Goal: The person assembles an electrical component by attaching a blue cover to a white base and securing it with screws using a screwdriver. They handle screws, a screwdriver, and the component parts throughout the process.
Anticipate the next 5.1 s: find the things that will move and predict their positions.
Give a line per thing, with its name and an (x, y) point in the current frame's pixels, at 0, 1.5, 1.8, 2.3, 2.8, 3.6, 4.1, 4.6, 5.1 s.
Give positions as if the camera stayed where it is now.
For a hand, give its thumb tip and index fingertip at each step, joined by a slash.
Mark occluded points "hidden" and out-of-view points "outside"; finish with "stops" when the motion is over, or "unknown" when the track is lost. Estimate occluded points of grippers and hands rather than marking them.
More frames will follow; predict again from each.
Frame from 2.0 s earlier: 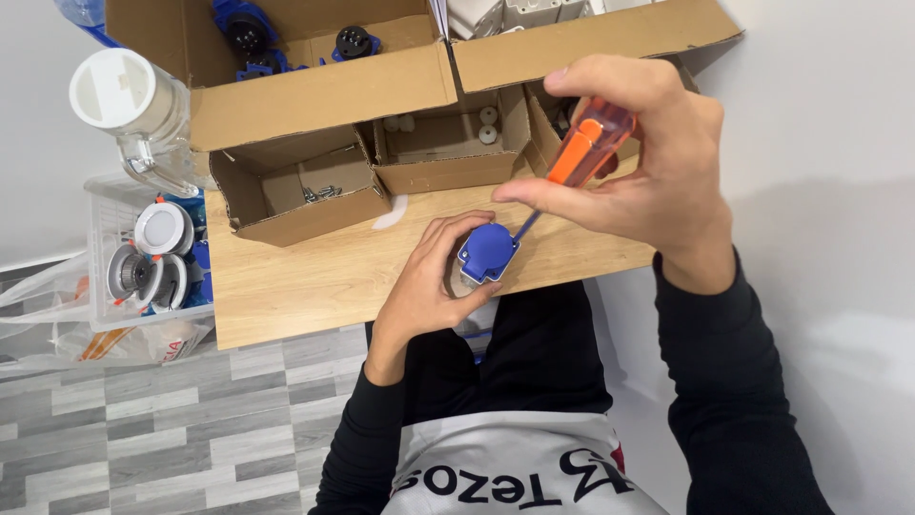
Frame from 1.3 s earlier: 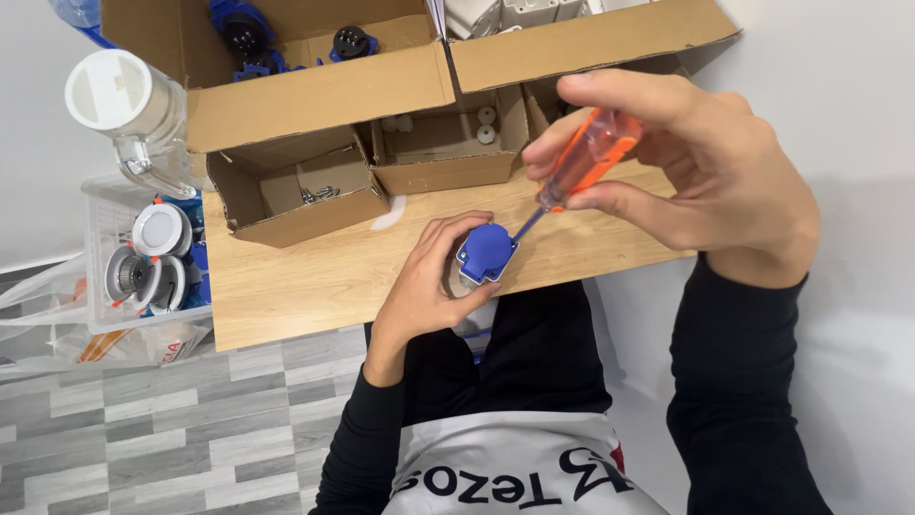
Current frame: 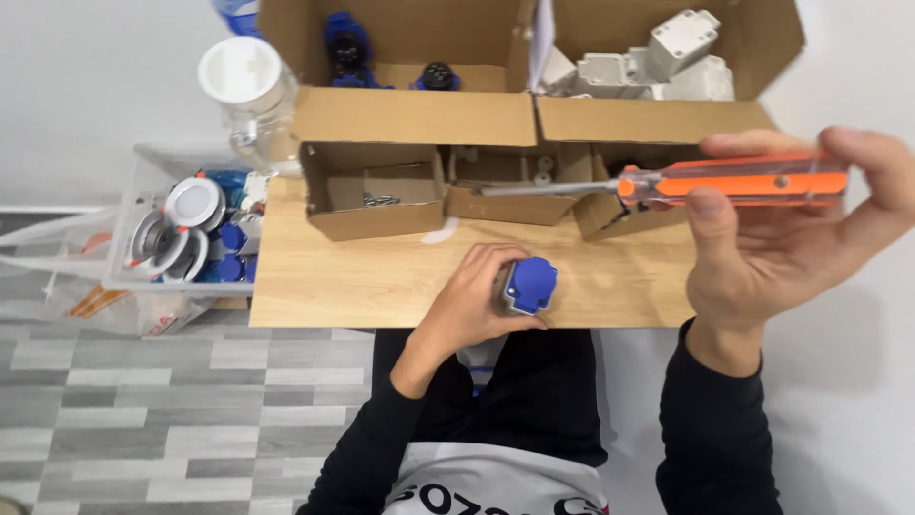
orange-handled screwdriver: (672, 185) (622, 239) (632, 294) (611, 336) (629, 353) (597, 303) (644, 316) (724, 313) (685, 250)
small metal screw: hidden (448, 190) (475, 263) (471, 320) (481, 339) (453, 333) (478, 355) (561, 305) (565, 275)
left hand: (544, 332)/(528, 259) (539, 342)/(518, 262) (471, 302)/(451, 265) (467, 326)/(471, 314) (478, 348)/(478, 342) (452, 335)/(448, 334) (500, 364)/(494, 326) (540, 321)/(549, 266) (541, 313)/(546, 262)
right hand: (706, 179)/(831, 145) (670, 258)/(741, 256) (685, 309)/(739, 301) (658, 348)/(708, 338) (683, 369)/(728, 359) (647, 298)/(676, 266) (698, 307)/(764, 266) (799, 324)/(802, 292) (716, 254)/(775, 203)

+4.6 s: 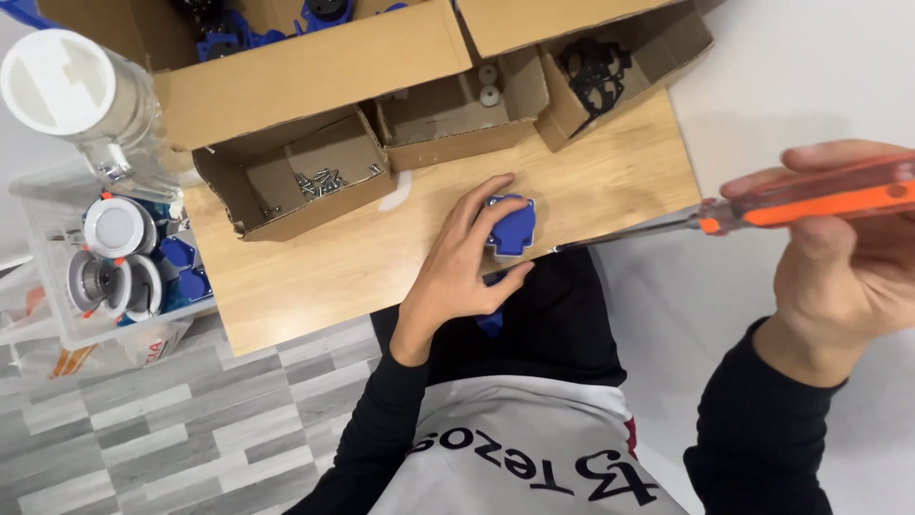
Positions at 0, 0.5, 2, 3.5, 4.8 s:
orange-handled screwdriver: (729, 216) (679, 160) (624, 172) (641, 168) (629, 174)
small metal screw: (552, 249) (549, 223) (546, 224) (552, 216) (554, 219)
right hand: (818, 216)/(813, 170) (714, 155)/(783, 80) (538, 196)/(627, 97) (656, 189)/(672, 85) (627, 201)/(635, 109)

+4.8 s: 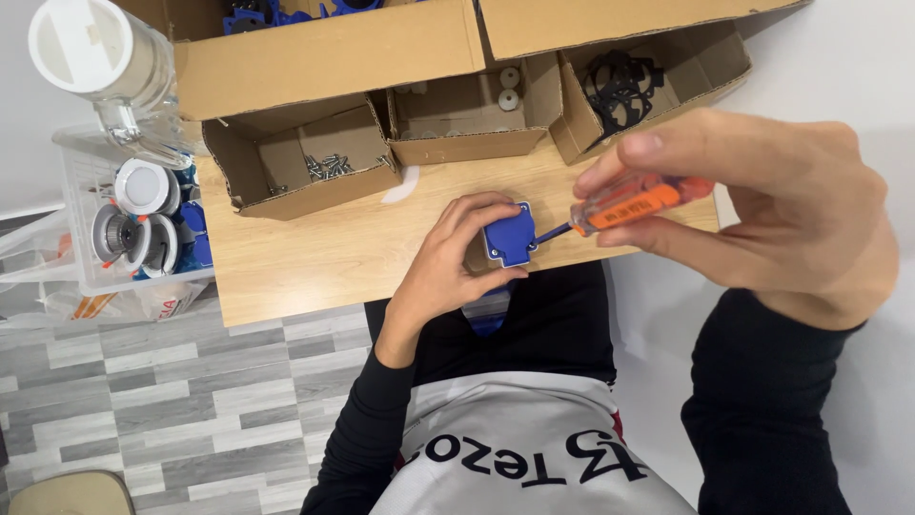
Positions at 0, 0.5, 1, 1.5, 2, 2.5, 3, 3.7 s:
orange-handled screwdriver: (615, 209) (618, 212) (615, 221) (614, 216) (616, 215) (613, 205) (608, 205) (719, 196)
right hand: (613, 236)/(624, 143) (535, 236)/(635, 146) (629, 243)/(639, 160) (544, 226)/(614, 148) (635, 234)/(621, 151) (577, 241)/(631, 133) (561, 170)/(639, 129) (757, 178)/(890, 158)

